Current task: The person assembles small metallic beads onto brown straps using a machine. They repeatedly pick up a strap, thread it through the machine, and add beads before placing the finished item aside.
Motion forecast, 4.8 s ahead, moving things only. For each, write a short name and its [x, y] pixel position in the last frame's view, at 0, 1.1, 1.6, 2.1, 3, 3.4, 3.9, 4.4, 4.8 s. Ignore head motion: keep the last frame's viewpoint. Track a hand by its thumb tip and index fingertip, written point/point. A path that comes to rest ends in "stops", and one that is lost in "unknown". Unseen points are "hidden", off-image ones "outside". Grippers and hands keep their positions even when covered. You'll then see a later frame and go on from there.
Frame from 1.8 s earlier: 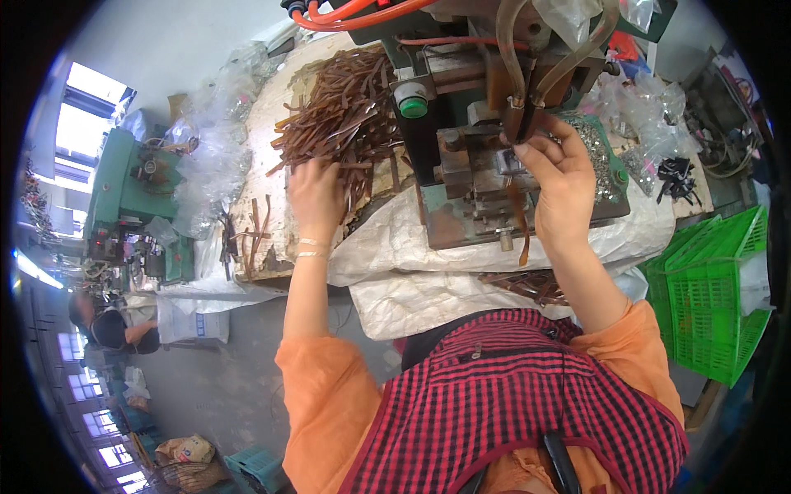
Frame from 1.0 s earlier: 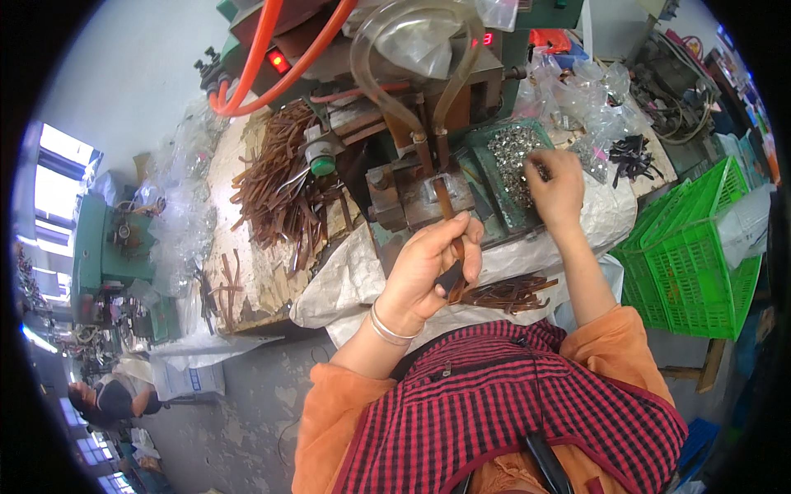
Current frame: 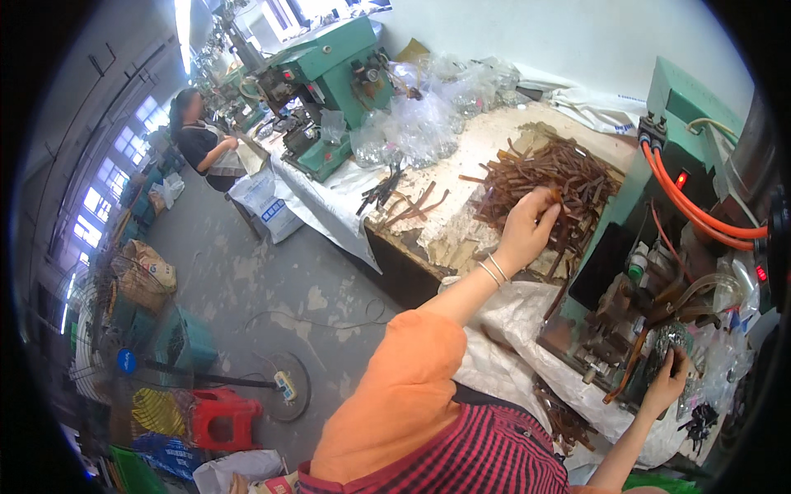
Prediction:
brown strap: [552, 199] [625, 238] [628, 365] [627, 365] [627, 365] [627, 365] [627, 365] hidden hidden
brown strap: hidden hidden hidden hidden [530, 206] [537, 272] [481, 237] [439, 213] [415, 200]
left hand: [553, 212]/[555, 201] [630, 247]/[628, 240] [615, 367]/[625, 366] [579, 353]/[593, 348] [526, 224]/[526, 223] [534, 259]/[536, 265] [531, 197]/[534, 194] [522, 196]/[519, 192] [416, 195]/[406, 190]
right hand: [672, 354]/[675, 349] [649, 319]/[664, 305] [662, 361]/[669, 360] [669, 361]/[675, 354] [659, 405]/[665, 398] [648, 325]/[662, 316] [639, 346]/[664, 317] [677, 374]/[690, 358] [677, 384]/[684, 370]

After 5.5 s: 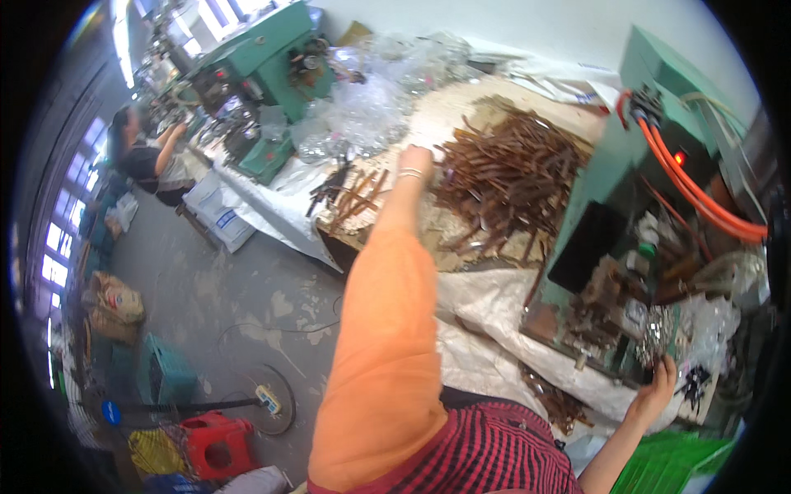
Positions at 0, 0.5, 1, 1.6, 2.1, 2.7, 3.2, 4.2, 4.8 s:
brown strap: hidden hidden hidden hidden hidden [457, 195] [509, 230] [609, 353] [623, 349]
left hand: [422, 164]/[424, 161] [412, 174]/[409, 168] [614, 351]/[625, 347] [611, 361]/[623, 356] [505, 214]/[519, 212] [477, 207]/[477, 197] [534, 233]/[537, 233] [603, 362]/[613, 356] [495, 242]/[488, 237]
right hand: [662, 366]/[667, 354] [657, 387]/[664, 379] [644, 349]/[650, 347] [640, 324]/[644, 317] [655, 326]/[657, 317] [656, 369]/[659, 361] [636, 308]/[653, 291] [662, 338]/[665, 334] [661, 329]/[665, 320]

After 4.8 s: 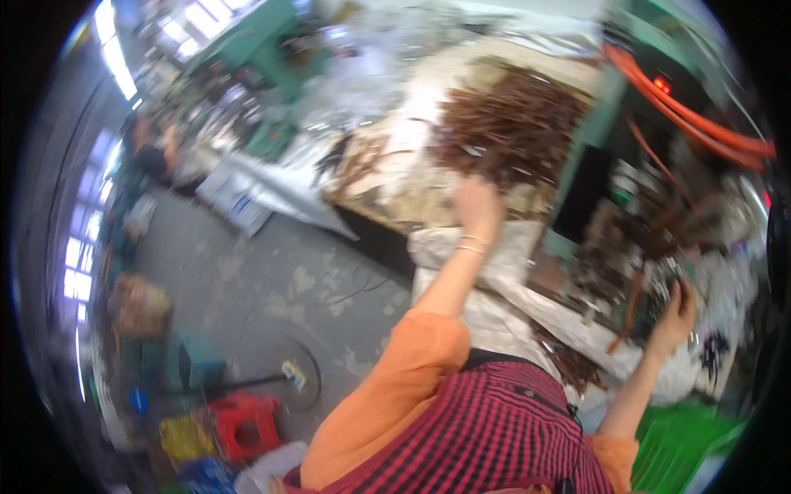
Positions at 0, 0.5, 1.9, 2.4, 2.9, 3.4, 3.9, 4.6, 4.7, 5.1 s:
brown strap: hidden [490, 171] [622, 305] [627, 308] [627, 308] [627, 308] [627, 308] hidden hidden hidden
left hand: [496, 197]/[488, 193] [509, 197]/[499, 191] [615, 309]/[629, 302] [515, 231]/[516, 219] [471, 194]/[473, 190] [430, 160]/[427, 152] [467, 194]/[462, 186] [621, 295]/[637, 294] [622, 297]/[638, 295] [617, 302]/[636, 296]
right hand: [675, 285]/[678, 276] [682, 326]/[684, 315] [668, 301]/[673, 300] [674, 278]/[676, 270] [669, 282]/[672, 273] [673, 319]/[679, 307] [646, 251]/[662, 235] [664, 291]/[670, 290] [672, 288]/[677, 288] [685, 293]/[686, 292]

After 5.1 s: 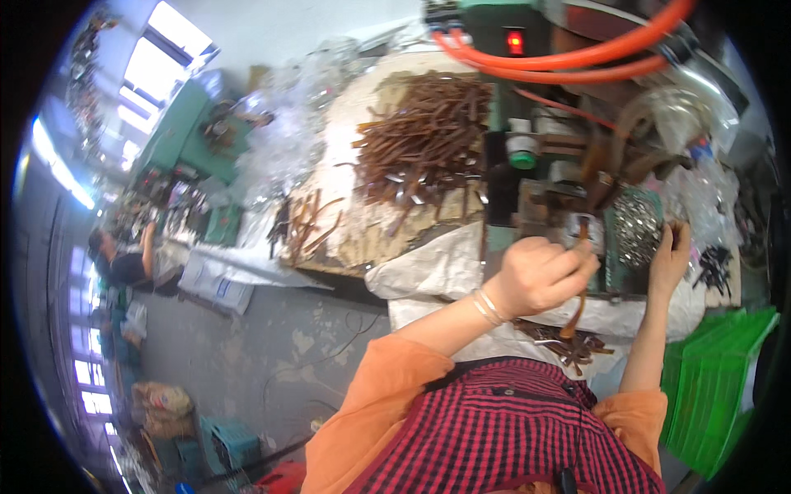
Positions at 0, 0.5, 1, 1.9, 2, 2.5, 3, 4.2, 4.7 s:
brown strap: hidden hidden hidden [412, 186] [412, 183] [568, 289] [585, 276] [574, 278] [574, 278]
left hand: [575, 274]/[591, 262] [477, 219]/[481, 207] [421, 165]/[420, 167] [413, 202]/[409, 198] [430, 204]/[427, 201] [574, 280]/[583, 274] [583, 283]/[591, 271] [413, 194]/[402, 191] [488, 200]/[478, 186]
right hand: [660, 227]/[662, 225] [660, 234]/[660, 227] [643, 221]/[643, 212] [589, 218]/[606, 195] [586, 217]/[603, 189] [630, 245]/[638, 238] [645, 228]/[648, 226] [620, 235]/[624, 221] [586, 215]/[599, 189]

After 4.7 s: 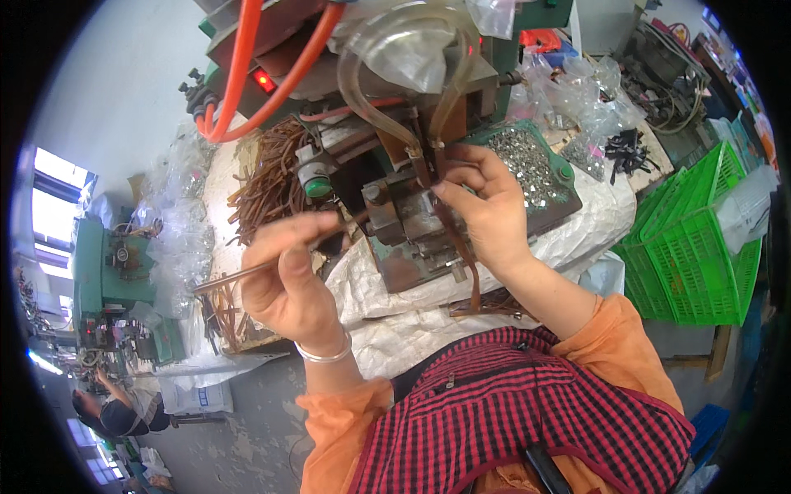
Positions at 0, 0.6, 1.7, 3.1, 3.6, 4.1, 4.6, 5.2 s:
brown strap: [279, 257] [456, 252] [457, 261] hidden hidden hidden hidden hidden
left hand: [310, 236]/[299, 227] [463, 238]/[464, 239] [297, 235]/[298, 220] [468, 259]/[470, 253] [353, 284]/[351, 277] [314, 182]/[316, 172] [326, 216]/[321, 206] [344, 215]/[333, 209]
right hand: [441, 186]/[448, 152] [529, 170]/[535, 163] [559, 193]/[559, 185] [525, 176]/[528, 167] [524, 177]/[526, 166] [543, 164]/[546, 158] [483, 170]/[486, 162] [443, 201]/[439, 190]

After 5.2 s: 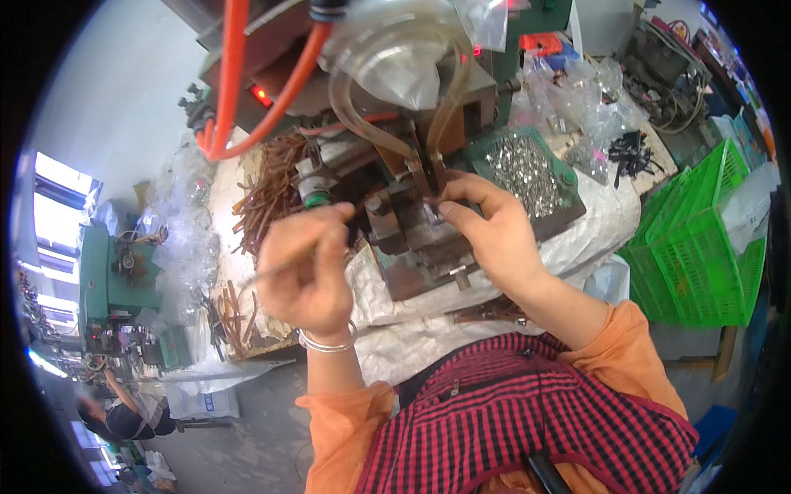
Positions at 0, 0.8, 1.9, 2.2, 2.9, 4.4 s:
brown strap: [294, 257] hidden [462, 261] [462, 261] [462, 261] hidden
brown strap: hidden hidden hidden hidden [300, 226] [453, 278]
left hand: [346, 226]/[334, 220] [396, 245]/[393, 241] [285, 256]/[281, 249] [281, 203]/[272, 207] [310, 230]/[313, 226] [466, 353]/[477, 359]
right hand: [446, 210]/[441, 198] [475, 214]/[457, 191] [566, 174]/[567, 164] [540, 159]/[537, 149] [467, 183]/[460, 174] [556, 169]/[550, 166]

